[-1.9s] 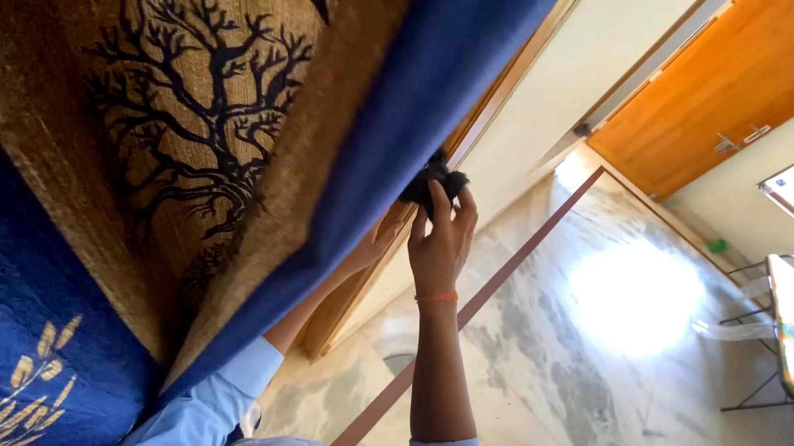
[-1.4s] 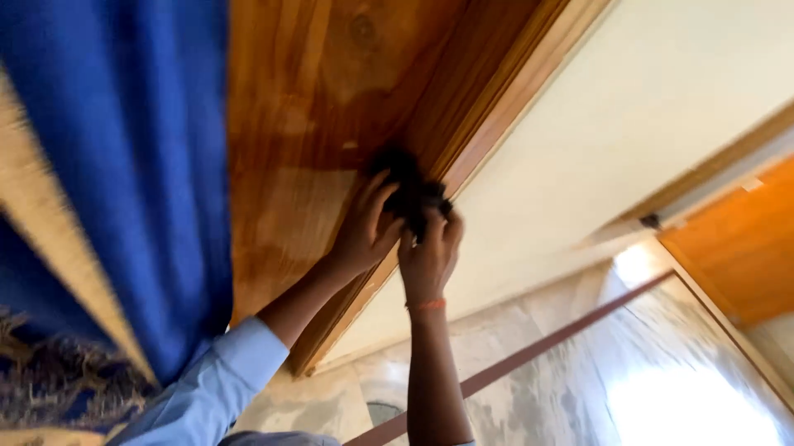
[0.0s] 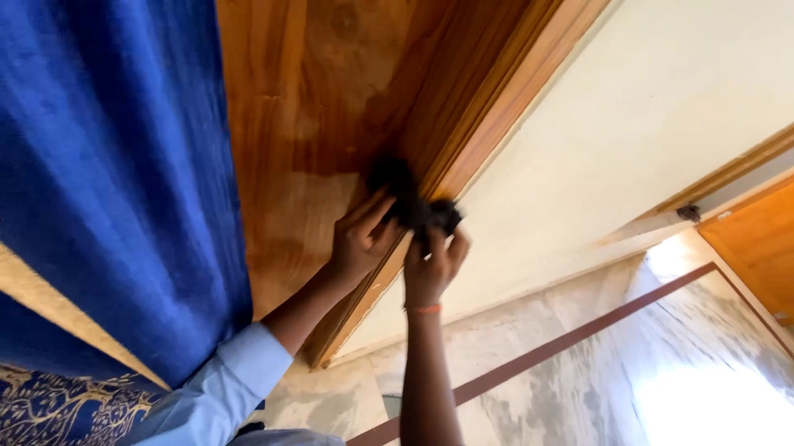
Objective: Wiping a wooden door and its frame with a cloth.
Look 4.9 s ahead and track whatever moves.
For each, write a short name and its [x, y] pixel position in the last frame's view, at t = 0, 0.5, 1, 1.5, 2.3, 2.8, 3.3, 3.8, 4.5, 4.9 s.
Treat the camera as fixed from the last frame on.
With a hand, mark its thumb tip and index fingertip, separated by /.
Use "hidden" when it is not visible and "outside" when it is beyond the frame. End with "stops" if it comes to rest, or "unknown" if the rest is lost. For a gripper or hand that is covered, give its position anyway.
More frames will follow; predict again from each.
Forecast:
black cloth: [413, 202] [425, 183] [427, 179] [418, 184] [432, 172] [519, 389] [605, 413] [674, 340] [730, 247] [716, 199]
left hand: [396, 219]/[392, 193] [401, 205]/[402, 178] [408, 211]/[405, 174] [402, 210]/[394, 170] [411, 208]/[402, 177] [498, 394]/[515, 386] [600, 420]/[621, 390] [677, 336]/[691, 317] [727, 254]/[734, 239] [710, 205]/[715, 194]
right hand: [425, 232]/[433, 217] [427, 214]/[441, 212] [425, 213]/[450, 202] [415, 213]/[447, 203] [452, 205]/[465, 194] [487, 407]/[516, 389] [597, 429]/[613, 423] [662, 355]/[671, 351] [725, 255]/[730, 244] [710, 211]/[723, 198]

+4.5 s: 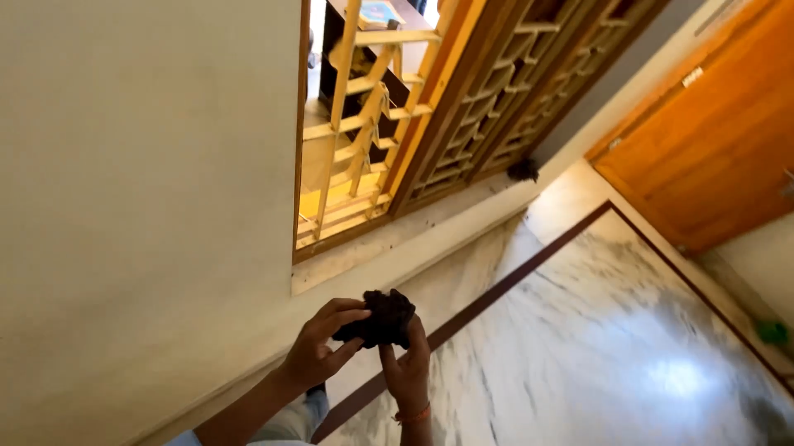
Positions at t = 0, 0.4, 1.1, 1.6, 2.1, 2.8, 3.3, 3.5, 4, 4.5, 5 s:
black cloth: [378, 320] [386, 206] [328, 24] [325, 66] [324, 87] [329, 35] [307, 91] [311, 83] [310, 78] [309, 63] [310, 108]
left hand: [362, 345]/[368, 311] [372, 223]/[365, 204] [330, 77]/[328, 48] [339, 111]/[318, 94] [332, 121]/[318, 87] [345, 95]/[337, 58] [328, 127]/[314, 102] [332, 121]/[317, 98] [333, 128]/[310, 102] [337, 108]/[323, 85] [336, 132]/[322, 116]
right hand: [381, 333]/[393, 307] [389, 228]/[402, 202] [348, 57]/[361, 40] [345, 94]/[344, 61] [336, 104]/[342, 86] [346, 73]/[348, 46] [328, 109]/[325, 96] [336, 99]/[333, 84] [337, 88]/[328, 72] [334, 92]/[328, 73] [326, 121]/[323, 109]

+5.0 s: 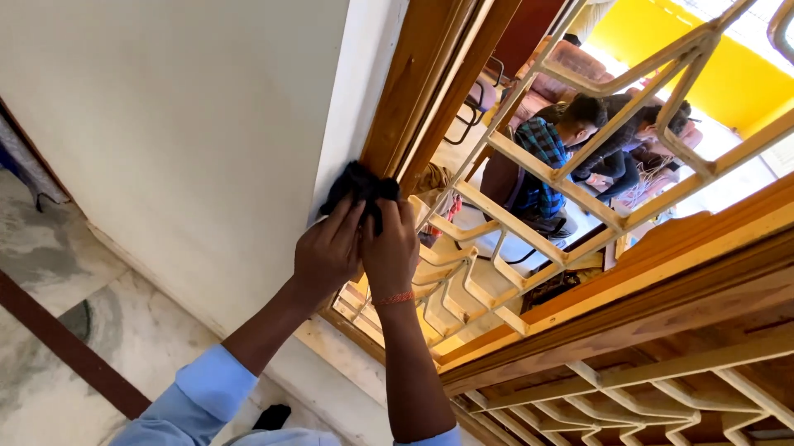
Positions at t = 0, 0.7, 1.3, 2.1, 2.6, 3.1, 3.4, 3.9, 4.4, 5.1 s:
black cloth: [361, 192] [357, 302] [487, 427] [593, 367] [546, 369] [568, 366] [618, 337] [584, 367] [558, 361] [555, 364]
left hand: [361, 228]/[360, 204] [346, 322]/[354, 302] [462, 431]/[482, 410] [559, 381]/[570, 370] [527, 374]/[541, 360] [553, 374]/[571, 357] [586, 347]/[608, 329] [561, 369]/[586, 352] [539, 379]/[561, 358] [540, 379]/[572, 353]
right hand: [368, 216]/[376, 206] [361, 320]/[370, 309] outside [573, 395]/[613, 383] [544, 387]/[564, 376] [568, 380]/[586, 375] [607, 369]/[631, 359] [569, 375]/[590, 368] [554, 385]/[569, 364] [555, 391]/[568, 373]

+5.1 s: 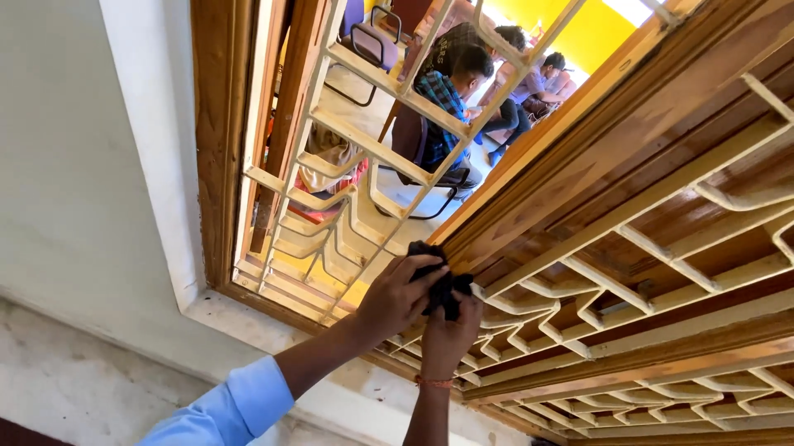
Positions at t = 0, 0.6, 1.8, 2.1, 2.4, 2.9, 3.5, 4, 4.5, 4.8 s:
black cloth: [440, 279] [445, 280] [438, 271] [491, 236] [441, 283] [481, 248] [474, 285] [565, 384] [621, 404] [648, 372]
left hand: [427, 294]/[448, 262] [430, 295]/[440, 273] [420, 281]/[436, 262] [462, 262]/[480, 237] [428, 288]/[439, 276] [465, 266]/[477, 250] [450, 303]/[467, 295] [553, 386]/[569, 380] [623, 410]/[639, 405] [645, 370]/[661, 364]
right hand: [446, 304]/[453, 286] [448, 295]/[464, 290] [455, 283]/[466, 268] [498, 269]/[511, 243] [452, 291]/[464, 284] [492, 259]/[506, 251] [453, 299]/[464, 291] [559, 386]/[579, 378] [601, 427]/[627, 428] [614, 391]/[636, 390]

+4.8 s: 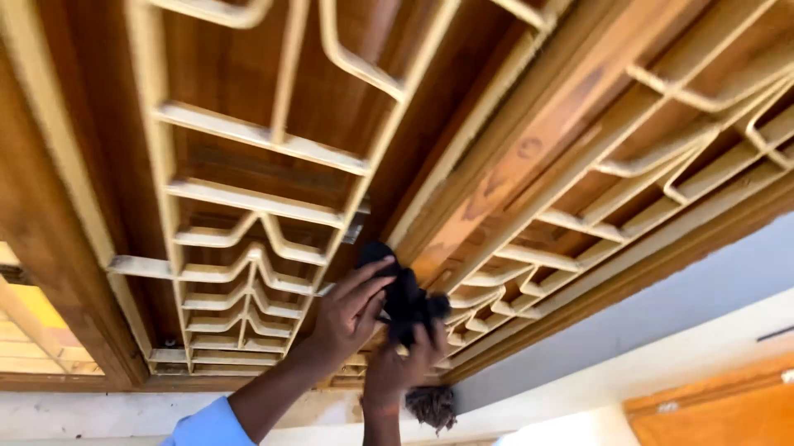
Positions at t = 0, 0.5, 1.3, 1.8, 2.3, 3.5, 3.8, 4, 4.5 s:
black cloth: [404, 297] [377, 322] [441, 271] [405, 285] [383, 327] [435, 261] [401, 315] [404, 365] [610, 371]
left hand: [382, 299]/[391, 287] [358, 329]/[353, 307] [412, 294]/[435, 272] [391, 305]/[398, 284] [370, 328]/[378, 313] [417, 292]/[439, 262] [382, 313]/[401, 305] [382, 363]/[397, 351] [587, 376]/[603, 357]
right hand: [392, 330]/[410, 321] [370, 344]/[383, 328] [429, 278]/[450, 271] [422, 298]/[427, 288] [384, 332]/[397, 329] [438, 298]/[447, 285] [413, 336]/[427, 331] [416, 383]/[426, 371] [594, 387]/[608, 373]

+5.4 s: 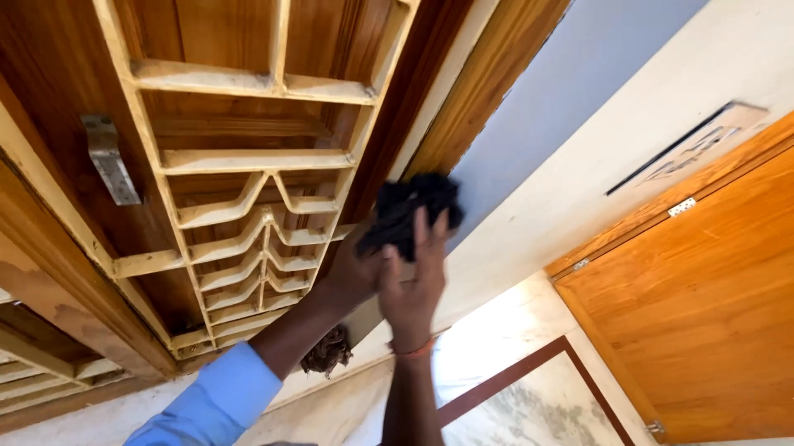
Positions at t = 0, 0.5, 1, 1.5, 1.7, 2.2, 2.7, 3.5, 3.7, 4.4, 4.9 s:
black cloth: [413, 214] [383, 241] [405, 118] [392, 128] [391, 111] [436, 160] [398, 311] outside outside outside outside
left hand: [404, 251]/[407, 223] [381, 276]/[379, 249] [386, 210]/[398, 166] [392, 225]/[389, 177] [385, 208]/[388, 163] [421, 249]/[428, 204] [405, 332]/[395, 306] outside outside outside outside
right hand: [398, 243]/[423, 210] [375, 259]/[385, 233] [441, 166]/[393, 133] [439, 166]/[390, 138] [434, 148]/[389, 122] [412, 226]/[440, 179] [409, 339]/[412, 323] outside outside outside outside

